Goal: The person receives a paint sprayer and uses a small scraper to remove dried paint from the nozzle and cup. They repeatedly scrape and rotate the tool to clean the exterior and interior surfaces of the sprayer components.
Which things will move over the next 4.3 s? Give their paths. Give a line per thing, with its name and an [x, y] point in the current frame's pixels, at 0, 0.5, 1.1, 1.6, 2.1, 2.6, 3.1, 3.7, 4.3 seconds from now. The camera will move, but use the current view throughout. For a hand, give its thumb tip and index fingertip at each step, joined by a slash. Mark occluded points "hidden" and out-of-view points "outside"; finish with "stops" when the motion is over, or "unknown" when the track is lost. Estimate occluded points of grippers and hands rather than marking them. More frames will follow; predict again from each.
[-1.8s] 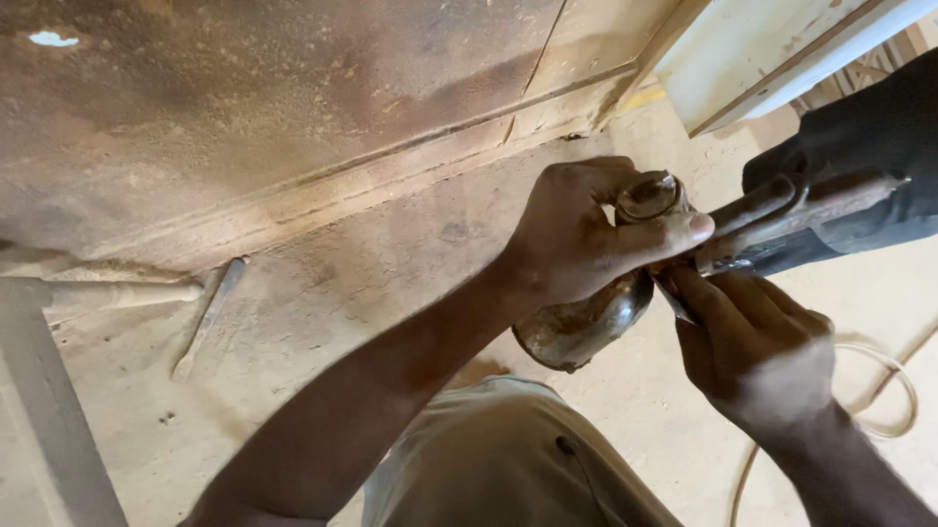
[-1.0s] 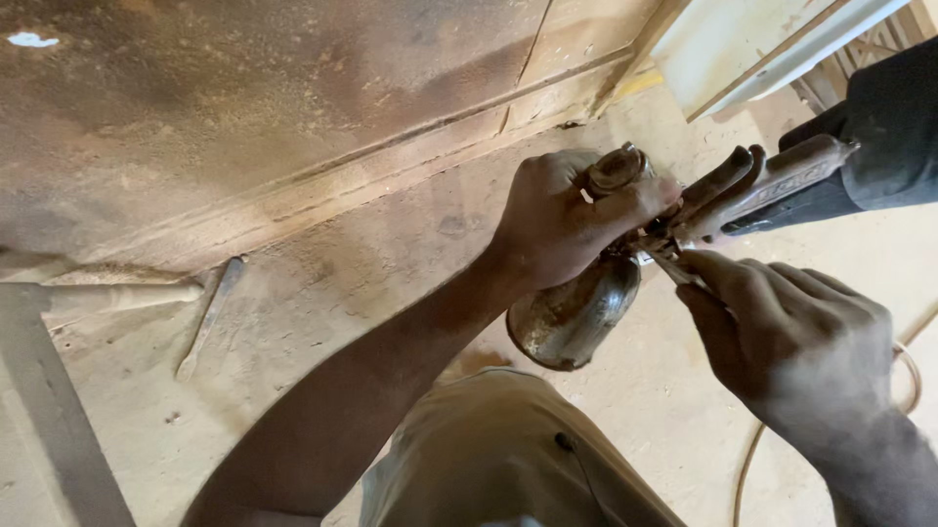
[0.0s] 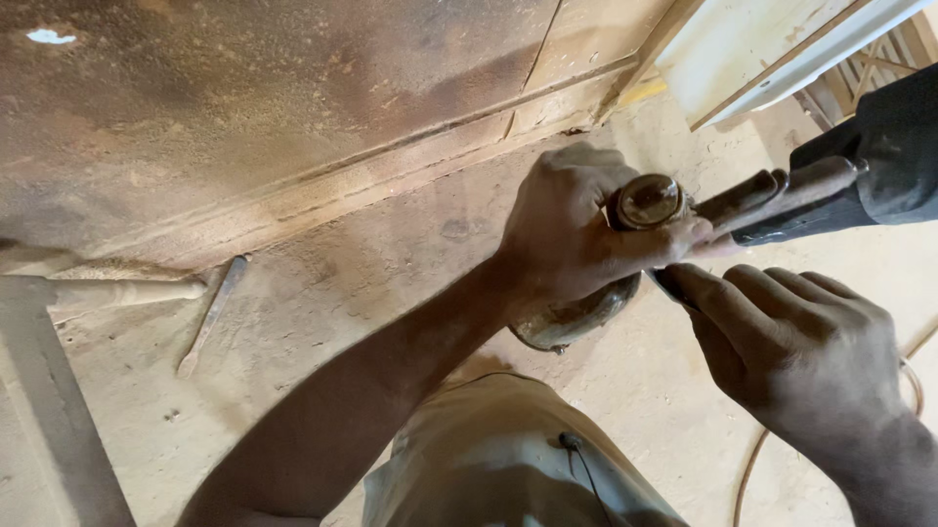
metal paint spray gun with cup: [663, 227] [661, 231] [649, 217] [656, 217] [653, 224] [662, 212] [669, 225] [627, 197] [663, 202]
flat metal scraper blade: [671, 285] [672, 289] [689, 293] [660, 279] [700, 307] [683, 267] [694, 293] [723, 267] [720, 379]
left hand: [698, 251]/[665, 240] [693, 228]/[650, 240] [645, 175]/[638, 197] [690, 218]/[645, 224] [642, 172]/[617, 218] [647, 156]/[627, 210] [660, 185]/[618, 240] [596, 164]/[598, 197] [584, 122]/[640, 168]
right hand: [688, 302]/[679, 280] [688, 298]/[680, 270] [698, 316]/[726, 318] [689, 297]/[710, 312] [717, 311]/[730, 289] [701, 285]/[720, 291] [703, 313]/[738, 317] [743, 281]/[755, 278] [700, 399]/[719, 381]

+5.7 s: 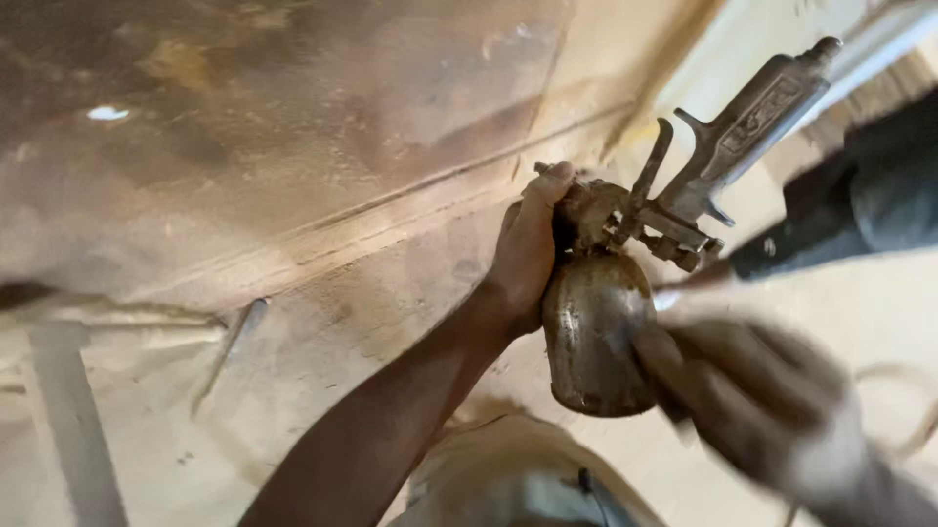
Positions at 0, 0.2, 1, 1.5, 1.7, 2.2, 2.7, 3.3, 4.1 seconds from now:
metal paint spray gun with cup: [627, 220] [633, 234] [631, 231] [619, 211] [631, 244] [640, 269] [634, 272] [617, 284] [623, 278]
flat metal scraper blade: [667, 384] [648, 358] [645, 350] [653, 375] [673, 337] [691, 364] [684, 358] [652, 345] [654, 331]
left hand: [554, 167]/[599, 194] [558, 168]/[603, 188] [561, 169]/[609, 199] [568, 161]/[581, 201] [584, 188]/[570, 242] [622, 234]/[601, 268] [601, 234]/[563, 284] [599, 268]/[590, 273] [564, 234]/[555, 274]
right hand: [647, 350]/[640, 315] [629, 360]/[639, 331] [658, 353]/[641, 316] [656, 339]/[650, 321] [672, 326]/[675, 308] [684, 345]/[698, 335] [666, 341]/[691, 331] [647, 342]/[662, 326] [641, 342]/[663, 337]

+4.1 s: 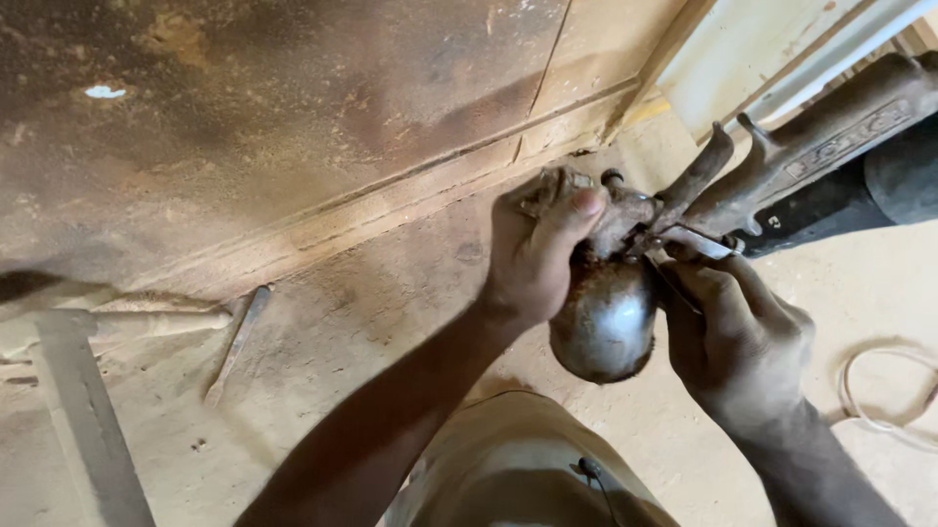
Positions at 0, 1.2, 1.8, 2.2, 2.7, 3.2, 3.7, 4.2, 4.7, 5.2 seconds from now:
metal paint spray gun with cup: [645, 230] [654, 256] [648, 260] [642, 253] [646, 244] [648, 233] [638, 224] [660, 226] [663, 241] [665, 243]
flat metal scraper blade: [674, 285] [719, 329] [681, 346] [619, 373] [654, 352] [627, 365] [638, 365] [758, 371] [728, 407] [729, 413]
left hand: [586, 187]/[575, 231] [635, 251]/[645, 248] [672, 271]/[663, 258] [652, 238]/[650, 238] [674, 203]/[649, 229] [681, 206]/[646, 211] [629, 178]/[627, 207] [617, 175]/[642, 197] [634, 199]/[653, 223] [628, 195]/[653, 208]
right hand: [661, 297]/[683, 291] [708, 342]/[727, 301] [647, 368]/[667, 345] [634, 393]/[638, 377] [666, 379]/[670, 360] [682, 375]/[659, 344] [667, 374]/[656, 350] [757, 386]/[741, 365] [702, 434]/[698, 414] [711, 438]/[707, 416]

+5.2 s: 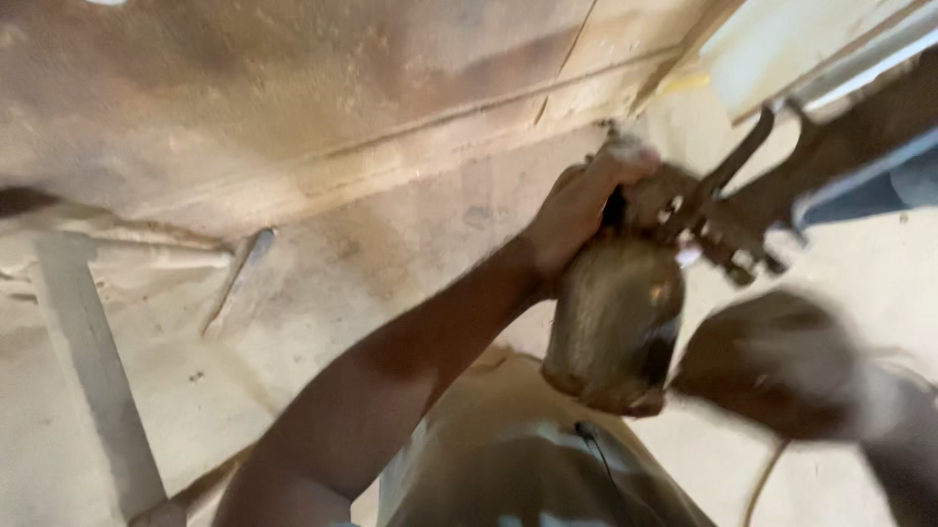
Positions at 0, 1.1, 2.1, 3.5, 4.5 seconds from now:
metal paint spray gun with cup: [674, 212] [663, 215] [673, 215] [719, 173] [698, 170]
flat metal scraper blade: [711, 384] [694, 351] [765, 378] [733, 355] [810, 299]
left hand: [644, 157]/[667, 176] [642, 162]/[649, 197] [635, 179]/[643, 210] [728, 188]/[707, 165] [650, 159]/[659, 164]
right hand: [689, 406]/[689, 384] [667, 386]/[652, 362] [753, 369]/[753, 352] [721, 348]/[722, 329] [791, 325]/[815, 282]

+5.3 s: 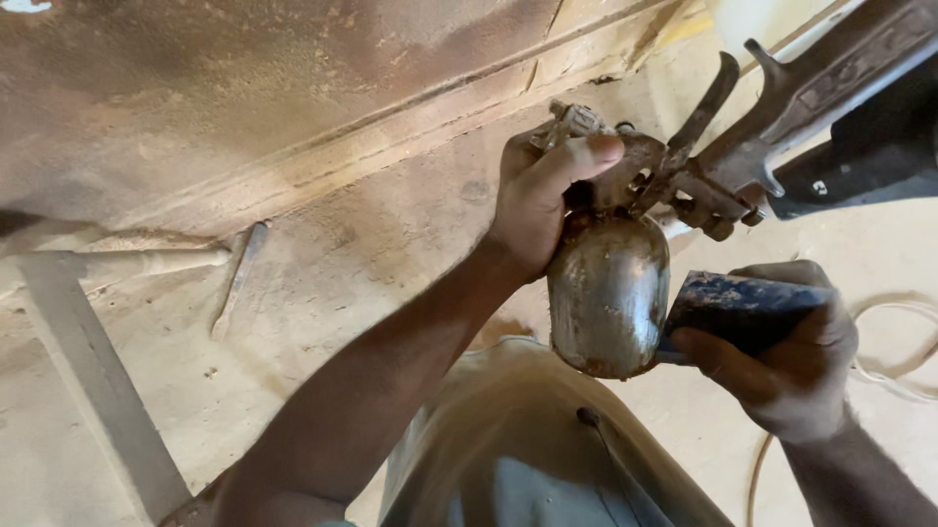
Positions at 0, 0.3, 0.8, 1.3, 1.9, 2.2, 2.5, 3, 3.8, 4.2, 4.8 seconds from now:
metal paint spray gun with cup: [649, 183] [635, 182] [638, 195] [640, 215] [591, 188] [571, 187] [579, 184] [587, 188] [660, 210] [681, 205] [664, 193]
flat metal scraper blade: [737, 315] [744, 316] [721, 339] [704, 366] [726, 352] [651, 361] [773, 328] [772, 357] [873, 443] outside [828, 462]
left hand: [605, 158]/[621, 156] [586, 148]/[599, 168] [589, 163]/[600, 180] [600, 173]/[611, 192] [548, 159]/[559, 181] [523, 167]/[536, 177] [536, 153]/[540, 171] [549, 162]/[551, 179] [607, 185]/[617, 183] [626, 175]/[628, 168] [608, 166]/[607, 185]
right hand: [692, 342]/[740, 282] [690, 344]/[739, 290] [678, 363]/[724, 304] [661, 386]/[706, 330] [670, 338]/[757, 333] [627, 338]/[655, 340] [717, 327]/[811, 313] [717, 335]/[791, 338] [806, 388]/outside [932, 440]/outside [819, 485]/[855, 449]

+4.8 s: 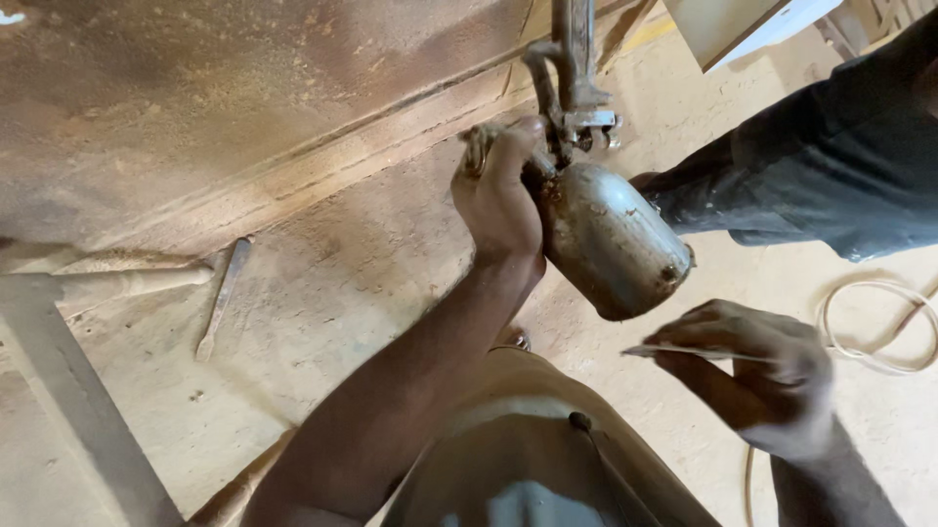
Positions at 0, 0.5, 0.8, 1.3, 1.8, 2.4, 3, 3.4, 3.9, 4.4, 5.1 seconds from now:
metal paint spray gun with cup: [572, 158] [611, 184] [659, 226] [590, 221] [588, 240] [585, 253] [575, 243] [554, 229] [552, 222] [565, 230] [559, 238]
flat metal scraper blade: [701, 353] [710, 235] [697, 227] [680, 217] [601, 308] [609, 322] [590, 302] [554, 266] [613, 262] [606, 270] [595, 284]
left hand: [525, 139]/[527, 155] [610, 207]/[579, 204] [599, 225]/[624, 196] [568, 312]/[589, 231] [584, 342]/[574, 242] [571, 346]/[562, 261] [532, 262]/[539, 220] [523, 266]/[519, 188] [555, 311]/[505, 198] [554, 308]/[528, 193] [532, 311]/[522, 208]
right hand: [697, 373]/[716, 338] [722, 249]/[695, 202] [717, 206]/[679, 192] [686, 230]/[663, 179] [600, 302]/[618, 288] [616, 312]/[623, 304] [599, 300]/[600, 295] [569, 283]/[573, 282] [610, 264]/[618, 263] [604, 259]/[608, 258] [600, 273]/[601, 260]

